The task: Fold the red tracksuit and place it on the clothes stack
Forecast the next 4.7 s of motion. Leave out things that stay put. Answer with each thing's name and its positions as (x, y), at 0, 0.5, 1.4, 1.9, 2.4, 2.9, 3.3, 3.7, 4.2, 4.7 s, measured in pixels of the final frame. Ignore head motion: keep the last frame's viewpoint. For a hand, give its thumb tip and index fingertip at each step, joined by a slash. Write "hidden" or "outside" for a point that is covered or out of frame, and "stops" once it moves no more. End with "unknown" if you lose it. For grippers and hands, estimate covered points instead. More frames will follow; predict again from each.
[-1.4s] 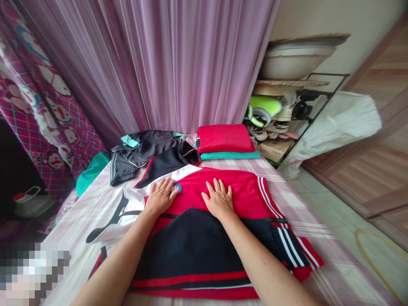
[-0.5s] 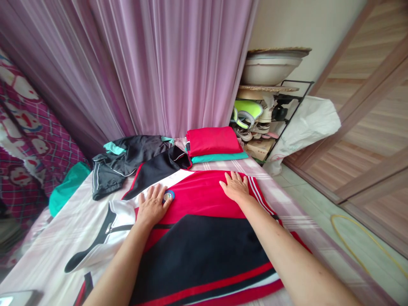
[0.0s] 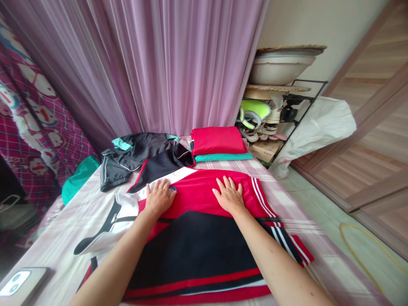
left hand: (177, 190)/(174, 182) (197, 179)/(195, 172) (160, 223)/(159, 207) (160, 220)/(159, 206) (166, 233)/(159, 231) (155, 237)/(147, 240) (160, 242)/(161, 227) (165, 244)/(164, 230) (199, 233)/(194, 213) (182, 241)/(181, 221)
right hand: (215, 189)/(218, 179) (214, 189)/(218, 179) (216, 187)/(218, 178) (223, 227)/(217, 214) (265, 226)/(267, 222) (257, 217)/(261, 214) (265, 215)/(270, 213) (265, 218)/(265, 206) (222, 239)/(218, 219) (254, 231)/(248, 215)

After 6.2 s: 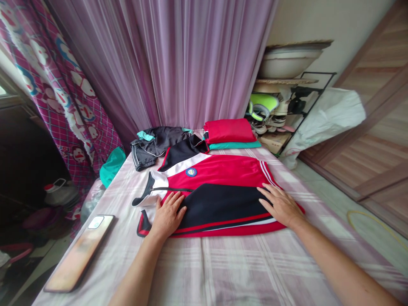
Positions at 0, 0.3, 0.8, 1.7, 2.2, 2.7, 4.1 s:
red, black and white tracksuit jacket: (210, 190) (210, 190) (210, 190) (210, 191) (210, 200) stops
left hand: (184, 207)/(185, 196) (181, 206)/(185, 196) (180, 206)/(184, 197) (168, 152)/(165, 157) (162, 180)/(159, 181) (169, 168)/(168, 167) (180, 182)/(178, 184)
right hand: (261, 198)/(257, 189) (261, 198)/(256, 189) (256, 167)/(251, 165) (251, 158)/(249, 158) (266, 175)/(258, 180) (240, 170)/(236, 173) (235, 168)/(236, 167)

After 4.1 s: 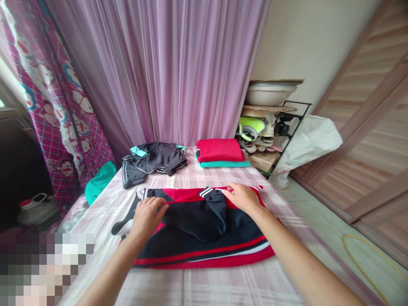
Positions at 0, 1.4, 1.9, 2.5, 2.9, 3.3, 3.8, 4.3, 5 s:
left hand: (167, 204)/(165, 205) (177, 212)/(179, 209) (178, 200)/(176, 205) (185, 210)/(185, 201) (201, 236)/(201, 213) (198, 229)/(198, 226) (194, 207)/(190, 195) (164, 204)/(165, 197) (152, 210)/(157, 209)
right hand: (223, 190)/(225, 188) (249, 187)/(254, 181) (199, 209)/(191, 206) (201, 232)/(188, 233) (248, 190)/(251, 193) (256, 199)/(257, 198) (221, 196)/(222, 188) stops

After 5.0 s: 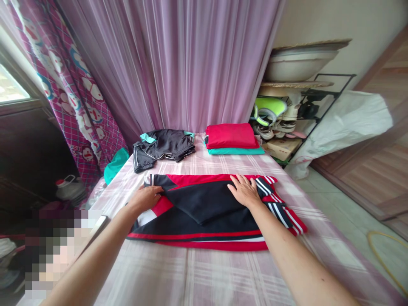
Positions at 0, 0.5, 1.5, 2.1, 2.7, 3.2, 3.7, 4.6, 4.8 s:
left hand: (159, 192)/(164, 192) (182, 184)/(179, 175) stops

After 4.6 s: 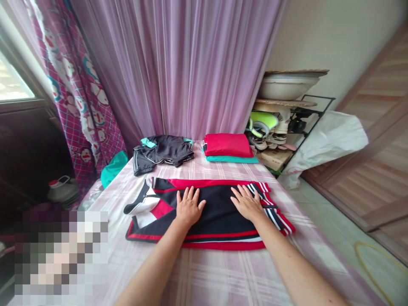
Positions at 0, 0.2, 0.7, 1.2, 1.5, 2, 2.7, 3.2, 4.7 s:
left hand: (205, 200)/(199, 190) (182, 201)/(179, 191) (174, 202)/(171, 191) (173, 202)/(171, 192) (170, 202)/(171, 194) (136, 210)/(135, 206) (138, 200)/(138, 197) (156, 206)/(157, 195) (196, 205)/(194, 193)

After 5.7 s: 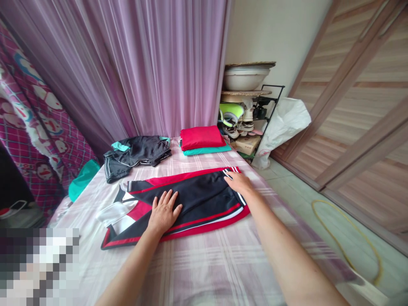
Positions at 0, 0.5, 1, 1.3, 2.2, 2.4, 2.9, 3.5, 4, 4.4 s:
red, black and white tracksuit jacket: (185, 203) (185, 203) (185, 203) (183, 203) (185, 199) (177, 202) (166, 208) (164, 206) (164, 206) (168, 207)
left hand: (180, 205)/(178, 193) (180, 205)/(177, 192) (180, 205)/(177, 192) (179, 204)/(176, 192) (221, 162)/(228, 163) (204, 161)/(205, 164) (170, 179)/(176, 179) (196, 189)/(198, 179) (202, 200)/(202, 196) (218, 238)/(212, 220)

